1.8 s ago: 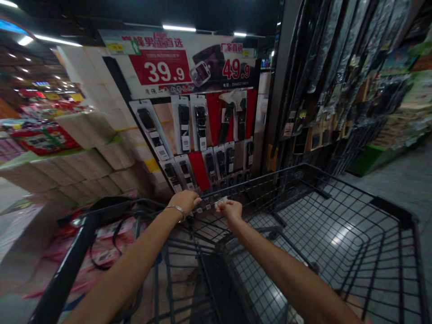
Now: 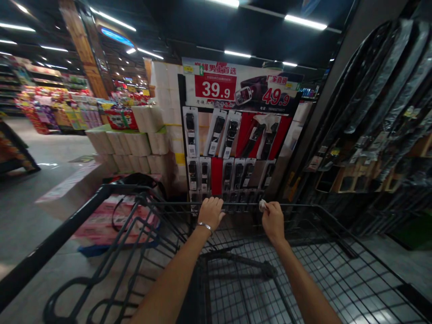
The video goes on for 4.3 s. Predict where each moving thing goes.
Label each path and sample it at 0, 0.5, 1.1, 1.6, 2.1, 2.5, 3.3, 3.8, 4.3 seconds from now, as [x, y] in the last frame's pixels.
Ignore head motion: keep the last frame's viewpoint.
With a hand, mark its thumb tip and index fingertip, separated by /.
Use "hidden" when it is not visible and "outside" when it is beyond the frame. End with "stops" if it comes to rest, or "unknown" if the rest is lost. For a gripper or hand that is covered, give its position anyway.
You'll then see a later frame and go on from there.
crumpled white tissue: [263, 205] [255, 205] [284, 204] [279, 204] [244, 203] [251, 203] [246, 202] [235, 213] [239, 221]
right hand: [266, 206]/[260, 206] [258, 206]/[251, 204] [288, 207]/[283, 202] [280, 205]/[275, 204] [246, 208]/[240, 204] [254, 208]/[246, 205] [248, 207]/[243, 200] [240, 218]/[232, 211] [244, 227]/[237, 224]

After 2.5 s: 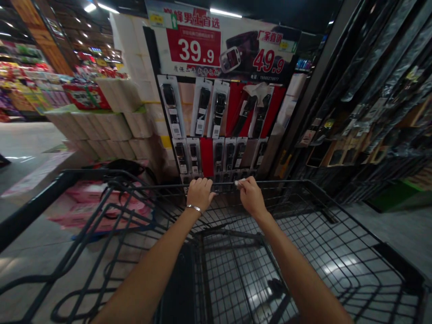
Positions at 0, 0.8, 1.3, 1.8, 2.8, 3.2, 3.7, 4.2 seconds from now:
crumpled white tissue: [240, 183] [234, 182] [224, 193] [229, 201] [226, 205] [228, 211] [228, 207] [235, 215]
right hand: [243, 187]/[235, 185] [237, 187]/[231, 180] [229, 197]/[221, 192] [234, 206]/[227, 204] [231, 208]/[226, 206] [234, 214]/[228, 213] [233, 209]/[226, 208] [241, 218]/[233, 217]

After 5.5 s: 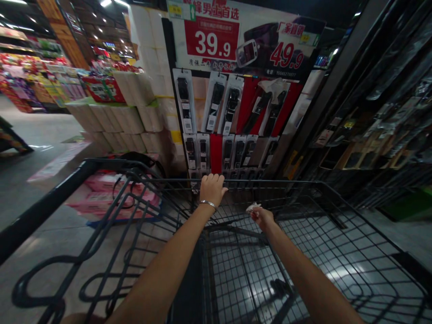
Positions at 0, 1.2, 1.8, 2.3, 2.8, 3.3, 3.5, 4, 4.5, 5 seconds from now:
crumpled white tissue: [253, 209] [249, 197] [259, 209] [256, 196] [254, 189] [254, 189] [253, 195] [257, 203] [259, 195] [261, 185]
right hand: [251, 208]/[255, 207] [248, 197]/[254, 201] [255, 207]/[260, 209] [253, 194]/[258, 194] [255, 186]/[257, 187] [253, 184]/[256, 189] [252, 193]/[257, 197] [255, 200]/[260, 203] unknown

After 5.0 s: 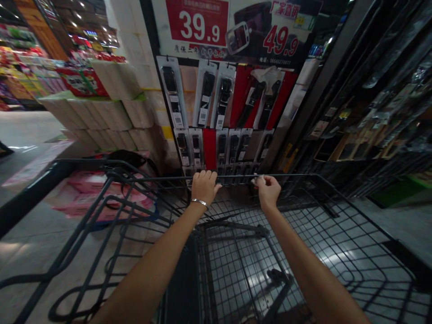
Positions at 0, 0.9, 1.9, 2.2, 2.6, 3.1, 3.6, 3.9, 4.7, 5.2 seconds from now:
crumpled white tissue: [257, 181] [257, 192] [255, 197] [253, 191] [252, 186] [251, 191] [258, 204] [259, 200] [261, 188] [264, 203]
left hand: [220, 186]/[216, 180] [220, 185]/[217, 180] [209, 187]/[207, 182] [206, 188]/[203, 184] [209, 192]/[211, 179] [237, 194]/[239, 176] stops
right hand: [260, 178]/[261, 178] [255, 193]/[256, 194] [254, 192]/[255, 194] [252, 187]/[256, 189] [252, 183]/[256, 185] [250, 194]/[252, 195] [255, 204]/[260, 204] [255, 199]/[261, 197] [260, 185]/[263, 186] [261, 204]/[267, 205]

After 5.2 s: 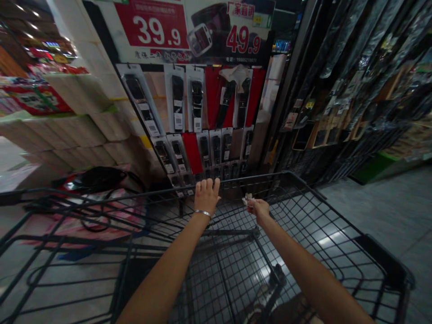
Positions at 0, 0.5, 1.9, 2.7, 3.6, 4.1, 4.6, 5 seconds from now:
crumpled white tissue: [248, 200] [252, 200] [252, 202] [251, 187] [253, 196] [252, 186] stops
right hand: [246, 202]/[250, 201] [247, 199]/[254, 199] [249, 201]/[255, 200] [252, 187]/[256, 187] [252, 193]/[258, 195] [251, 187]/[254, 184] [253, 179]/[256, 179] [251, 184]/[255, 182]

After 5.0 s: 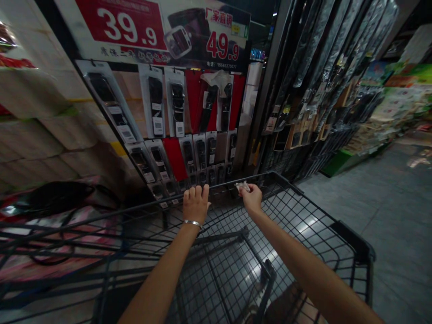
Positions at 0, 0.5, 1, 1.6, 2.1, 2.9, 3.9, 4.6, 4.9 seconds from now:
crumpled white tissue: [242, 187] [241, 197] [239, 205] [234, 197] [234, 197] [231, 203] [221, 196] [221, 212] [221, 217]
left hand: [207, 203]/[207, 186] [207, 202]/[207, 186] [208, 203]/[207, 186] [208, 202]/[207, 186] [207, 203]/[207, 186] [207, 203]/[208, 186] [203, 199]/[208, 187] [199, 199]/[210, 186] [199, 210]/[211, 198]
right hand: [240, 188]/[243, 186] [238, 199]/[240, 200] [235, 205]/[239, 205] [232, 199]/[236, 194] [231, 197]/[235, 194] [230, 201]/[235, 201] [219, 196]/[224, 196] [218, 210]/[225, 212] [219, 216]/[222, 217]

